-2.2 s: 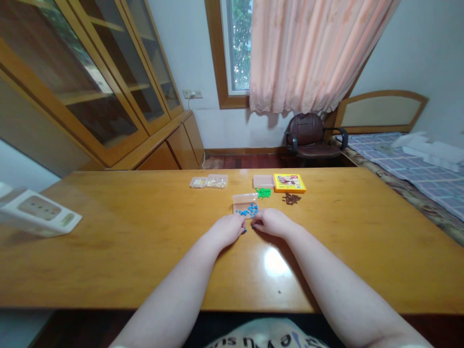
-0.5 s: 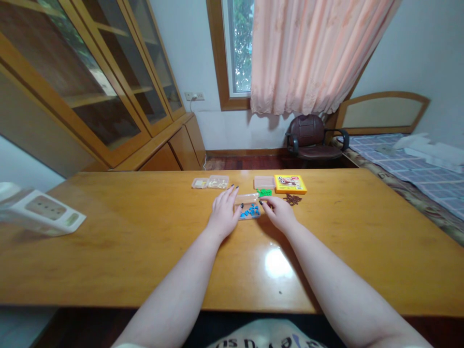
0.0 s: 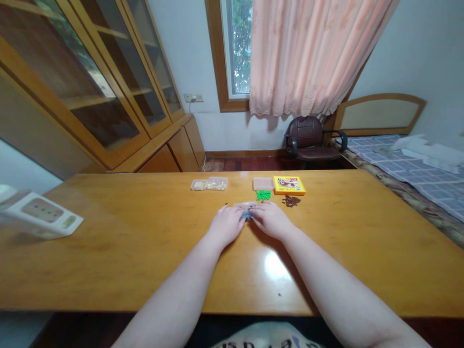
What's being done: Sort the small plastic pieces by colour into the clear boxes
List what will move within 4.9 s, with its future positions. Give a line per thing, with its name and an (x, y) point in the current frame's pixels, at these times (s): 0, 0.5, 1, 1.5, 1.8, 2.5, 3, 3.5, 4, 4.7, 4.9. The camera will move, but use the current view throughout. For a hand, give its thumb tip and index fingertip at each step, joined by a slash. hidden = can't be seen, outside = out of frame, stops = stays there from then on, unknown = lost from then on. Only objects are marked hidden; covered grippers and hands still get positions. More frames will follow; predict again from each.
clear box of blue pieces: (247, 212) (245, 203) (238, 190) (238, 185) stops
clear pinkish hinged box: (263, 183) (263, 183) (263, 183) (263, 183) (261, 189) (261, 211) (260, 199) (260, 197) (260, 196) (257, 203) (256, 202)
pile of small green plastic pieces: (264, 195) (264, 195) (264, 195) (264, 195) (260, 201) (258, 226) stops
left hand: (244, 218)/(248, 212) (241, 219)/(244, 203) (234, 203)/(232, 191) (228, 199)/(223, 189) (228, 200)/(224, 190) (237, 206)/(240, 197) (248, 218)/(253, 206) (255, 226)/(259, 213) (246, 215)/(250, 209) (249, 218)/(246, 199) (251, 218)/(245, 195)
right hand: (252, 218)/(247, 212) (248, 221)/(244, 205) (236, 204)/(240, 190) (261, 193)/(264, 181) (263, 201)/(263, 188) (262, 228)/(262, 210) (263, 203)/(260, 198) (273, 201)/(271, 194) (265, 208)/(264, 196) (259, 209)/(260, 194) (261, 211)/(258, 197)

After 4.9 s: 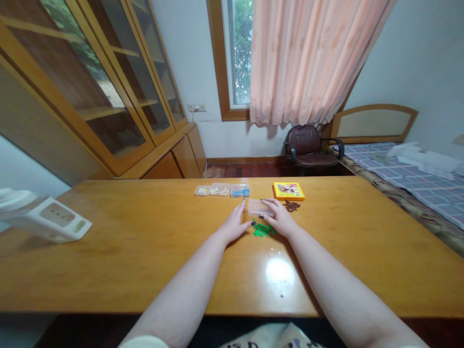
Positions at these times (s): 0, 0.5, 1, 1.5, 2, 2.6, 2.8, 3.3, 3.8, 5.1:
clear pinkish hinged box: (258, 207) (253, 212) (252, 213) (263, 221) (268, 221) (255, 205) stops
left hand: (253, 222)/(247, 201) (255, 220)/(248, 201) (256, 221)/(248, 200) (258, 228)/(253, 201) (256, 229)/(255, 222) (250, 214)/(248, 211) (249, 216)/(249, 212) (249, 216)/(250, 213) (252, 222)/(254, 221) (250, 217)/(252, 216)
right hand: (263, 216)/(260, 202) (264, 220)/(258, 209) (265, 220)/(257, 211) (280, 202)/(273, 203) (278, 200)/(273, 202) (267, 208)/(267, 208) (268, 210)/(266, 210) (265, 214)/(264, 215) (264, 215)/(263, 216) (274, 225)/(271, 223)

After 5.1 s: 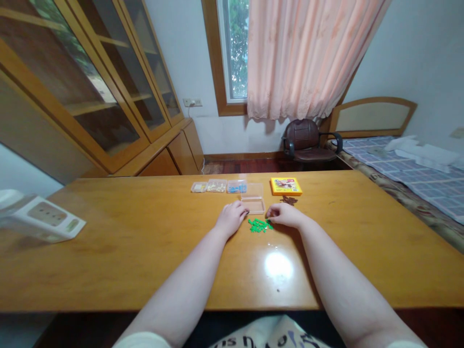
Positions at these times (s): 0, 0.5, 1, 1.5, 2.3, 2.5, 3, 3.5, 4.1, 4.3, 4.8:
left hand: (247, 213)/(248, 212) (248, 221)/(248, 220) (246, 211)/(248, 209) (248, 223)/(248, 222) (254, 224)/(256, 220) (255, 225)/(256, 223) (254, 223)/(254, 223) (250, 219)/(252, 217) (249, 223)/(249, 223) (249, 218)/(249, 218) (252, 218)/(253, 218)
right hand: (271, 221)/(268, 218) (272, 223)/(269, 221) (270, 222)/(267, 220) (269, 219)/(269, 221) (268, 217)/(267, 218) (264, 211)/(264, 213) (265, 221)/(262, 221) stops

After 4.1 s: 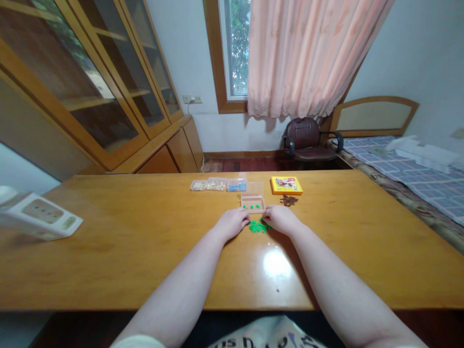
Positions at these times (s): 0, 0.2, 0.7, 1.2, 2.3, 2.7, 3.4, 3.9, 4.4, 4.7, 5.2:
right hand: (265, 219)/(265, 221) (265, 218)/(265, 221) (265, 219)/(264, 219) (263, 219)/(260, 221) (259, 221)/(256, 222) (261, 217)/(260, 218) (267, 226)/(264, 226) (264, 216)/(264, 217) (256, 219)/(255, 221) stops

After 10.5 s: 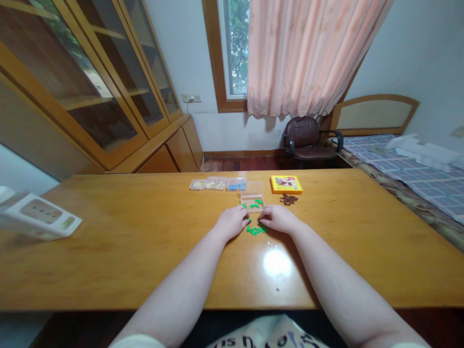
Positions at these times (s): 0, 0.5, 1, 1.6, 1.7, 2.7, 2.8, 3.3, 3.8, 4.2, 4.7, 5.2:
left hand: (249, 221)/(248, 219) (249, 220)/(249, 219) (247, 218)/(249, 217) (248, 225)/(248, 225) (247, 224)/(247, 225) (245, 221)/(245, 222) (246, 219)/(246, 219) (251, 232)/(253, 221) (249, 224)/(250, 222) (245, 224)/(245, 222) (245, 219)/(244, 220) (245, 224)/(243, 221)
right hand: (262, 222)/(259, 223) (264, 221)/(261, 223) (262, 215)/(261, 217) (267, 216)/(271, 220) (271, 219)/(271, 220) (263, 207)/(263, 208) (264, 205)/(264, 206) (272, 231)/(271, 223) (262, 223)/(260, 221) (263, 223)/(260, 221) (263, 222)/(263, 223) (261, 210)/(262, 212)

